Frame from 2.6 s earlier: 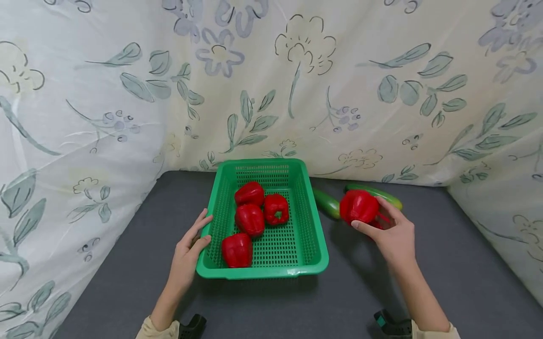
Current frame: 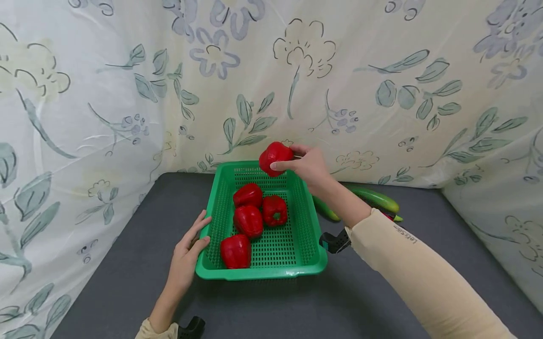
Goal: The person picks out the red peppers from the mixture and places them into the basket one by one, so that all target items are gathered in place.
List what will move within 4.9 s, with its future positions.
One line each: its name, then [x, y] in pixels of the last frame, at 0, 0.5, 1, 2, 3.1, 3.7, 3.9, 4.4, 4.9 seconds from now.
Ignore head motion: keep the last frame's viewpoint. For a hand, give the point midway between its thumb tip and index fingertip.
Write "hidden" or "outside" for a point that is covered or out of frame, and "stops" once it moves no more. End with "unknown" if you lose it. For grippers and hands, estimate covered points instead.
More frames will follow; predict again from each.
red bell pepper: [276, 159] [275, 170] [275, 177] [273, 180] [276, 187] stops
right hand: [283, 154] [279, 166] [283, 173] [279, 177] [277, 176] [279, 174] [283, 174] [305, 173] [331, 185]

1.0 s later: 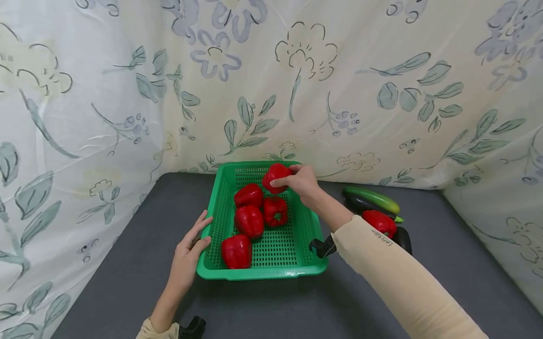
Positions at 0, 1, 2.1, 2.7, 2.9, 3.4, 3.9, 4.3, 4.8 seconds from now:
right hand: [284, 174] [280, 177] [278, 177] [280, 175] [284, 175] [306, 174] [332, 186] [365, 203] [384, 220]

